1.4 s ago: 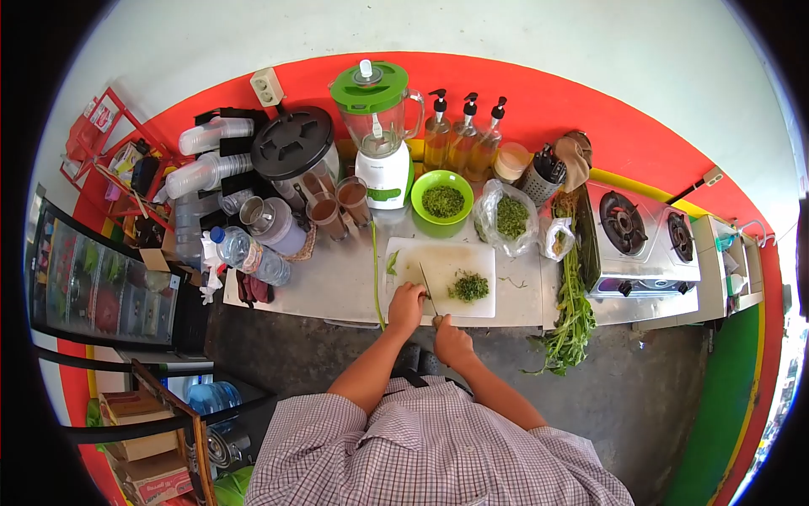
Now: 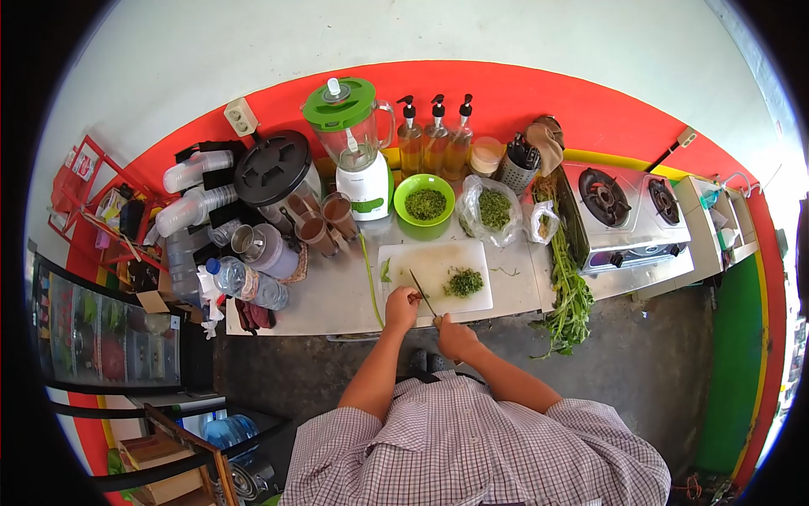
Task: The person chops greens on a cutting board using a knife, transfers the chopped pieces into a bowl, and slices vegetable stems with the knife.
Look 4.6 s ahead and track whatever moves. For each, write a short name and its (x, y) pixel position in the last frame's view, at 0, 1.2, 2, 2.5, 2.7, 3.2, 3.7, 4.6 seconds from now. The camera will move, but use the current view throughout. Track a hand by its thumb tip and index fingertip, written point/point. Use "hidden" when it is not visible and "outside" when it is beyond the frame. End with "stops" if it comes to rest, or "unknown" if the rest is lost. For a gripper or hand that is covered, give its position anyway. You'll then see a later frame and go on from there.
kitchen knife with wooden handle: (426, 300) (418, 300) (440, 291) (444, 278) (450, 278) (444, 293) (440, 293) (437, 296)
left hand: (419, 301)/(419, 297) (415, 304)/(414, 300) (433, 293)/(433, 290) (404, 275)/(402, 271) (419, 280)/(420, 277) (432, 300)/(432, 293) (430, 294)/(429, 292) (428, 294)/(428, 289)
right hand: (442, 340)/(450, 322) (437, 340)/(443, 325) (458, 329)/(467, 316) (456, 310)/(466, 301) (459, 310)/(468, 300) (453, 321)/(466, 322) (446, 323)/(460, 322) (449, 335)/(459, 322)

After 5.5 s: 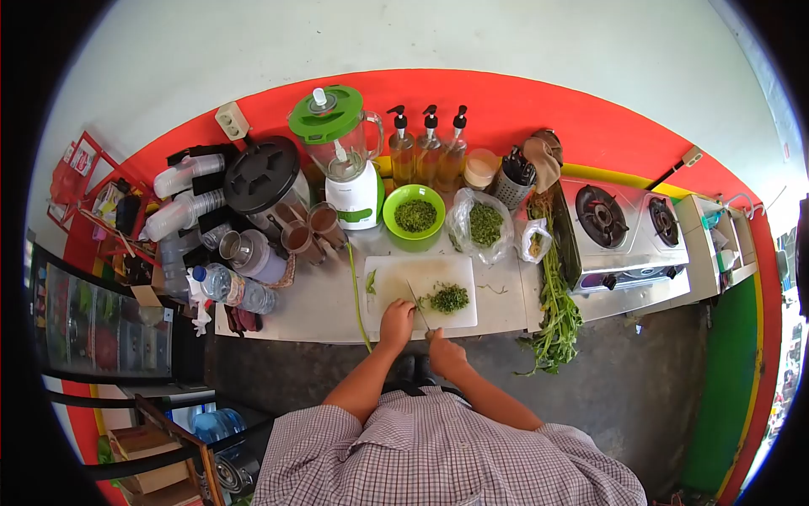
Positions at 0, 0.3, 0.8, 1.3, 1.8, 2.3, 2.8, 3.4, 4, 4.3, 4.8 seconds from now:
left hand: (413, 309)/(413, 306) (412, 307)/(409, 305) (410, 313)/(413, 311) (410, 311)/(410, 309) (409, 310)/(409, 310) (410, 312)/(409, 310) (409, 311)/(408, 310) (408, 311)/(407, 310) (403, 317)/(402, 313) stops

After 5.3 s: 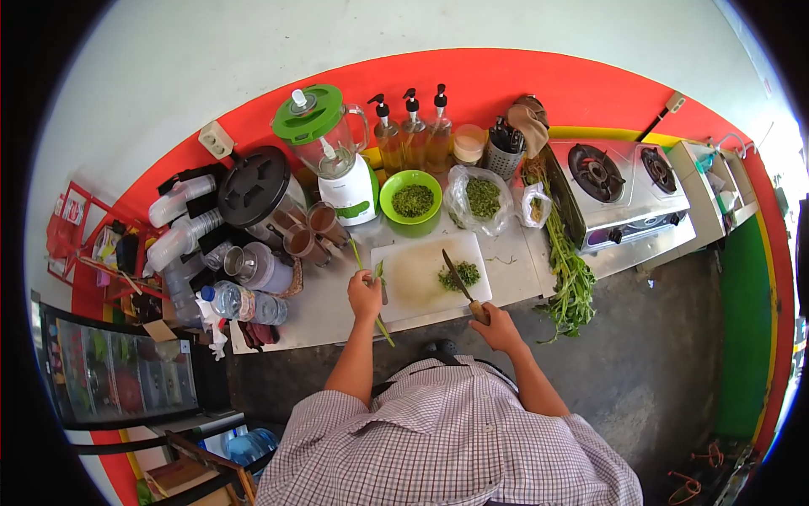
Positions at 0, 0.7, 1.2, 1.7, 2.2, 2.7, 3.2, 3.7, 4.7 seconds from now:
kitchen knife with wooden handle: (463, 286) (472, 273) (431, 294) (440, 289) (439, 284) (440, 290) stops
leafy green herb sprig: (378, 271) (405, 280) (416, 293) (421, 295) stops
left hand: (377, 278)/(370, 272) (398, 284)/(397, 284) (419, 295)/(417, 295) (413, 296)/(410, 291) (425, 289)/(428, 287) (411, 297)/(409, 291) (403, 298)/(399, 288) (421, 302)/(423, 294) (423, 297)/(423, 294)
right hand: (472, 323)/(482, 311) (478, 308)/(488, 302) (442, 325)/(455, 318) (454, 322)/(466, 314) (452, 322)/(464, 311) (455, 322)/(466, 313) stops

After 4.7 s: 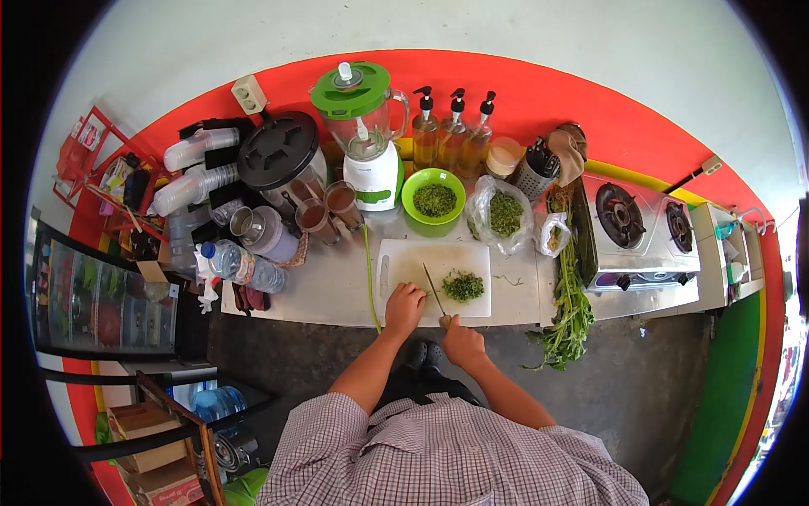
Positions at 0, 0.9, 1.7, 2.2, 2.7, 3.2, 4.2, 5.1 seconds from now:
right hand: (450, 338)/(460, 321) (444, 351)/(451, 335) (441, 348)/(450, 329) (437, 347)/(448, 329) (439, 341)/(450, 321) (436, 349)/(445, 331) stops

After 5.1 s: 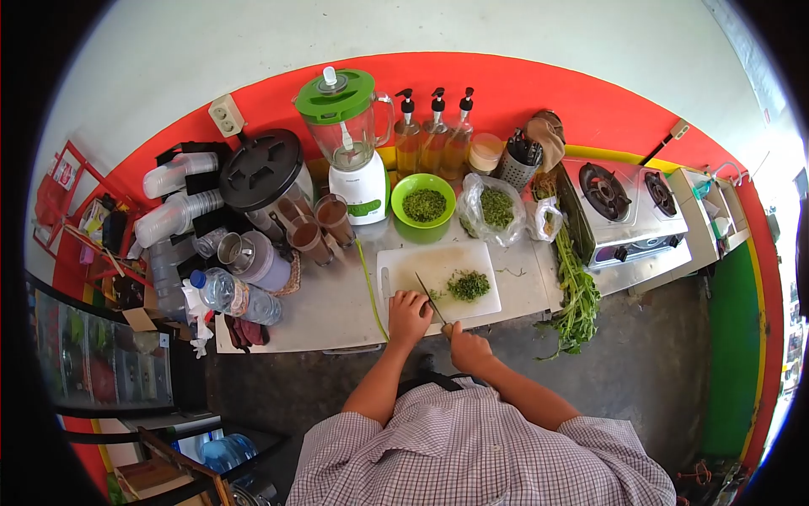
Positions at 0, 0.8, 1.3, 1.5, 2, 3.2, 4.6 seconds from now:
kitchen knife with wooden handle: (434, 304) (457, 298) (439, 305) (435, 300) (436, 299) (437, 306) (435, 308)
right hand: (458, 350)/(462, 331) (471, 348)/(481, 330) (458, 351)/(464, 333) (455, 347)/(462, 324) (460, 343)/(465, 320) (459, 351)/(463, 325) (458, 353)/(463, 332)

